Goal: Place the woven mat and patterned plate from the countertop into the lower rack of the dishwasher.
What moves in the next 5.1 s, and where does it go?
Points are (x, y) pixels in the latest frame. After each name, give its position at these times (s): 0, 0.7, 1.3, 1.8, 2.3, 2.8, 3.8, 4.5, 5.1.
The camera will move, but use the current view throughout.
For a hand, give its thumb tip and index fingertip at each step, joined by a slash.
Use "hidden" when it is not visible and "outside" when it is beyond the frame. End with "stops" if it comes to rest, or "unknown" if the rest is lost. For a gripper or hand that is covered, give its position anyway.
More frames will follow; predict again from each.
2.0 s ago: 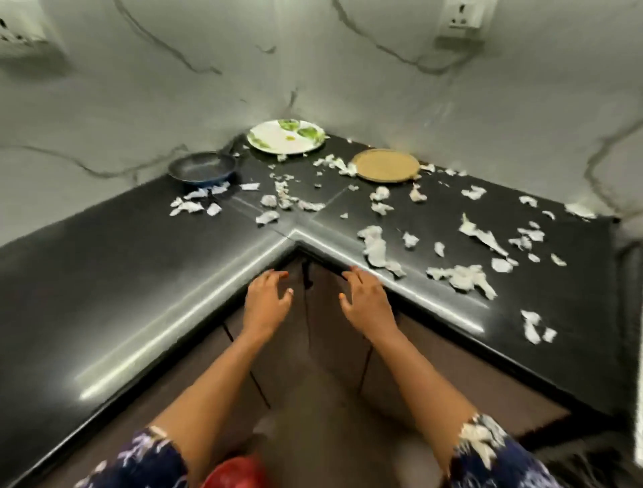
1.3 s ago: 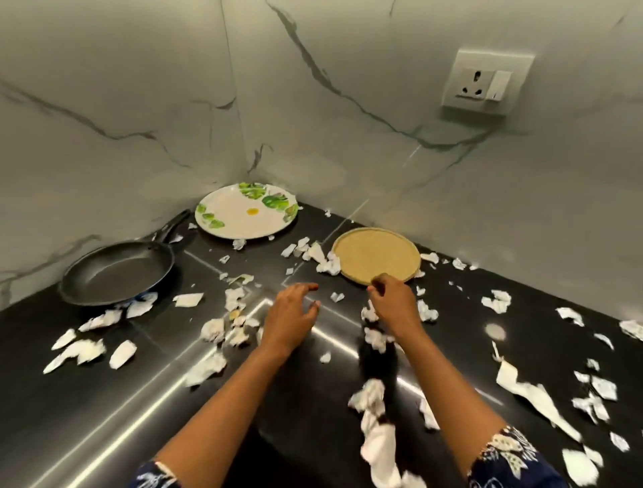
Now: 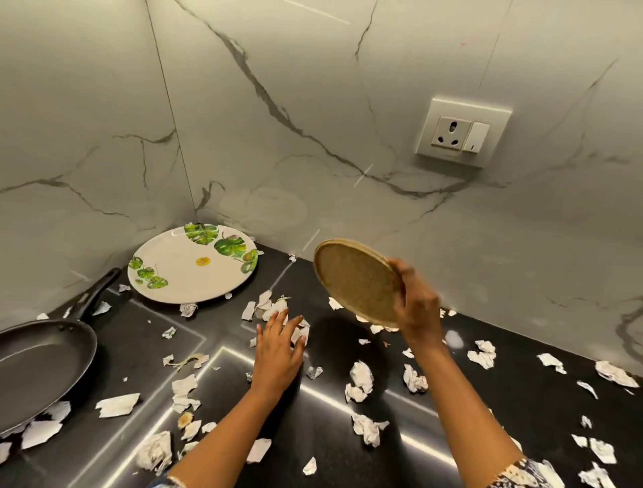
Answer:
round tan speckled plate (woven mat): (358, 283) (264, 303) (37, 332) (9, 337) (88, 400) outside hidden outside outside
white plate with green leaf pattern: (193, 263) (193, 263) (197, 261) (187, 247) (286, 282) hidden hidden hidden outside
left hand: (303, 335)/(302, 318) (202, 311)/(206, 300) outside outside outside unknown
right hand: (402, 277)/(395, 258) (313, 281)/(313, 274) (236, 269)/(239, 268) (218, 244)/(220, 241) (340, 324)/(339, 305) unknown

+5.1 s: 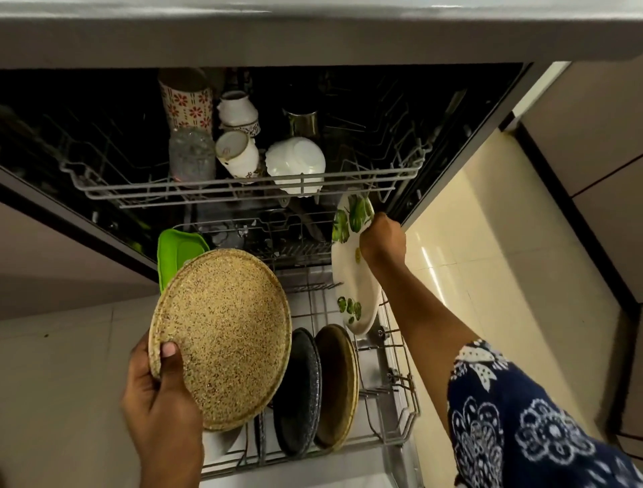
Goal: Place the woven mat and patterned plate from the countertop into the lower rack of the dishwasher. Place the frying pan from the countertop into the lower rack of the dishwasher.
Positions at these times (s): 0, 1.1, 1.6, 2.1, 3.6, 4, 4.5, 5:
round tan speckled plate (woven mat): (221, 338) (259, 363) (351, 392) (457, 397) (380, 377) (393, 395) (379, 390) (379, 390)
left hand: (164, 343)/(163, 324) (197, 360)/(202, 352) (290, 392)/(295, 379) (331, 396)/(311, 361) (327, 403)/(315, 363) (294, 411)/(294, 384) unknown
right hand: (372, 231)/(372, 225) (377, 273)/(388, 251) (419, 369)/(409, 360) (506, 411)/(499, 404) (401, 357)/(412, 336) (381, 385)/(381, 358) unknown

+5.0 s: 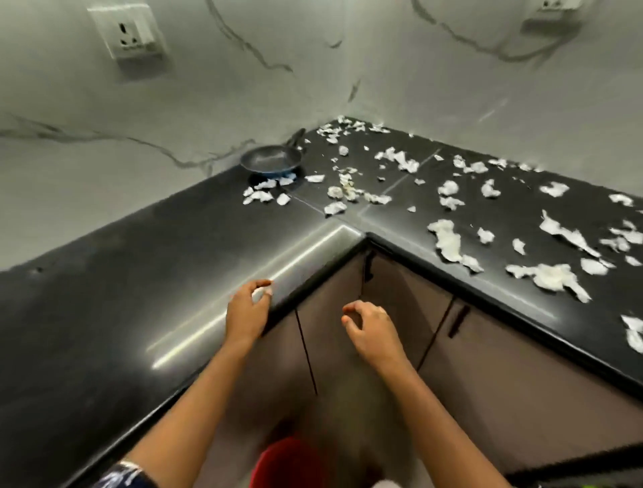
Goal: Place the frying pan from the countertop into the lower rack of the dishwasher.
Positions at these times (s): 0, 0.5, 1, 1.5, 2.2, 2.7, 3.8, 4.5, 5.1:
blue frying pan with black handle: (270, 160) (270, 160) (271, 155) (274, 147) (309, 257) (487, 433) outside outside outside
left hand: (269, 290)/(273, 284) (249, 211)/(237, 205) (242, 202)/(228, 196) (263, 176)/(240, 151) (279, 272)/(264, 237) (437, 453)/(405, 411) outside outside outside
right hand: (344, 316)/(343, 307) (306, 198)/(302, 190) (299, 180)/(293, 174) (296, 164)/(295, 157) (354, 258)/(352, 241) outside outside outside outside

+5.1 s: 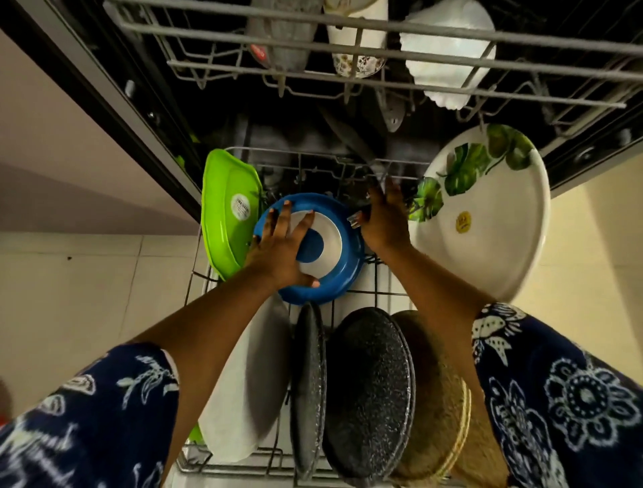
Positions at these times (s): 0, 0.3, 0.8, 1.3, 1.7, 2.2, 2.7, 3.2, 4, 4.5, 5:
blue frying pan with black handle: (308, 248) (309, 250) (310, 246) (310, 254) (307, 282) (307, 262) (310, 241) (309, 230) (310, 239) stops
left hand: (318, 285)/(310, 210) (320, 291)/(312, 216) (319, 285)/(311, 211) (305, 265)/(303, 224) (289, 376)/(282, 335) (298, 282)/(292, 235) (311, 278)/(294, 199) (314, 266)/(292, 183) (316, 279)/(303, 198) (311, 330)/(296, 289) outside
right hand: (361, 208)/(372, 180) (350, 221)/(353, 199) (350, 213)/(351, 192) (361, 239)/(364, 209) (393, 362)/(388, 330) (372, 273)/(373, 245) (359, 210)/(350, 192) (354, 196)/(348, 178) (371, 225)/(364, 182) (413, 347)/(408, 310) outside

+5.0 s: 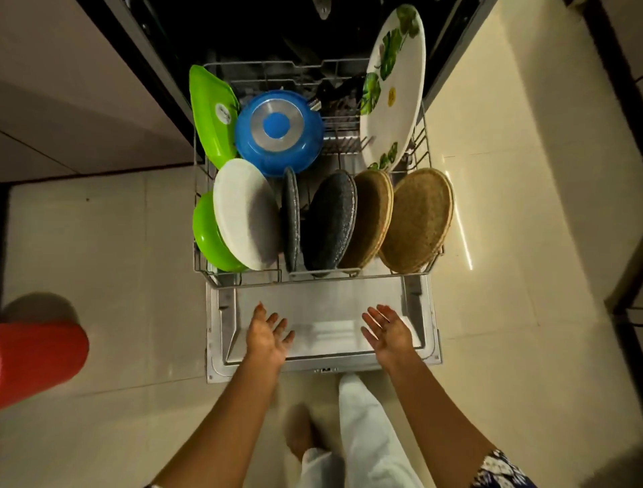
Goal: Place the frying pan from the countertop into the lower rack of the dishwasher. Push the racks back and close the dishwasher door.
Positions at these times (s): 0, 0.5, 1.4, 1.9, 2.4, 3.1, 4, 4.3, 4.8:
lower wire dishwasher rack: (313, 171) (314, 165) (314, 73) (311, 50) (309, 43) (309, 43) (309, 43) hidden hidden
stainless steel dishwasher door: (321, 302) (321, 302) (321, 302) (321, 302) (321, 302) (321, 302) (326, 216) outside outside
left hand: (262, 306)/(270, 307) (260, 269)/(274, 275) (240, 139)/(269, 159) (232, 78)/(253, 105) (242, 97)/(267, 117) (255, 385)/(277, 384) (129, 298)/(163, 274) outside outside
right hand: (383, 311)/(373, 307) (399, 263)/(387, 263) (381, 145)/(374, 155) (375, 93)/(361, 105) (373, 102)/(363, 113) (377, 376)/(356, 382) (461, 286)/(438, 264) outside outside

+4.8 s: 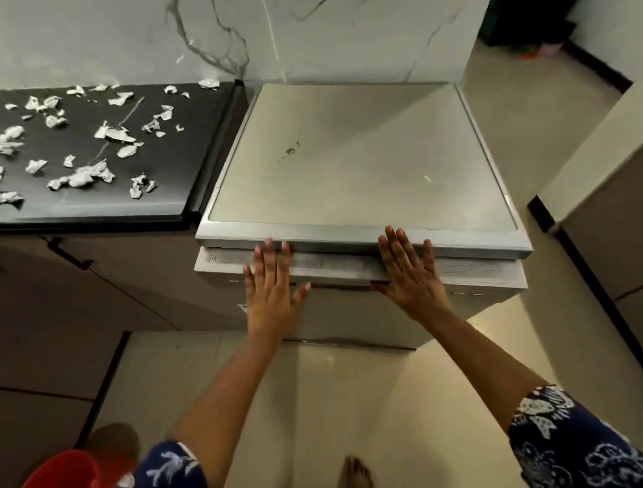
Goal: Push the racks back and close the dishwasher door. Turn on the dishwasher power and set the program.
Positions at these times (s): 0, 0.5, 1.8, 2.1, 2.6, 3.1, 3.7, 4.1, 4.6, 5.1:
stainless steel dishwasher door: (354, 297) (353, 291) (345, 289) (340, 286) (357, 294) stops
left hand: (312, 284)/(282, 243) (301, 262)/(289, 217) (368, 257)/(363, 208) (371, 258)/(367, 218) (329, 234)/(324, 211) (164, 153)/(161, 137) outside outside (161, 52)/(160, 33) (161, 217)/(171, 206)
right hand: (371, 282)/(386, 237) (372, 274)/(372, 221) (455, 264)/(457, 218) (465, 262)/(467, 222) (400, 232)/(403, 223) (226, 163)/(235, 162) outside outside (196, 36)/(201, 6) (218, 214)/(226, 211)

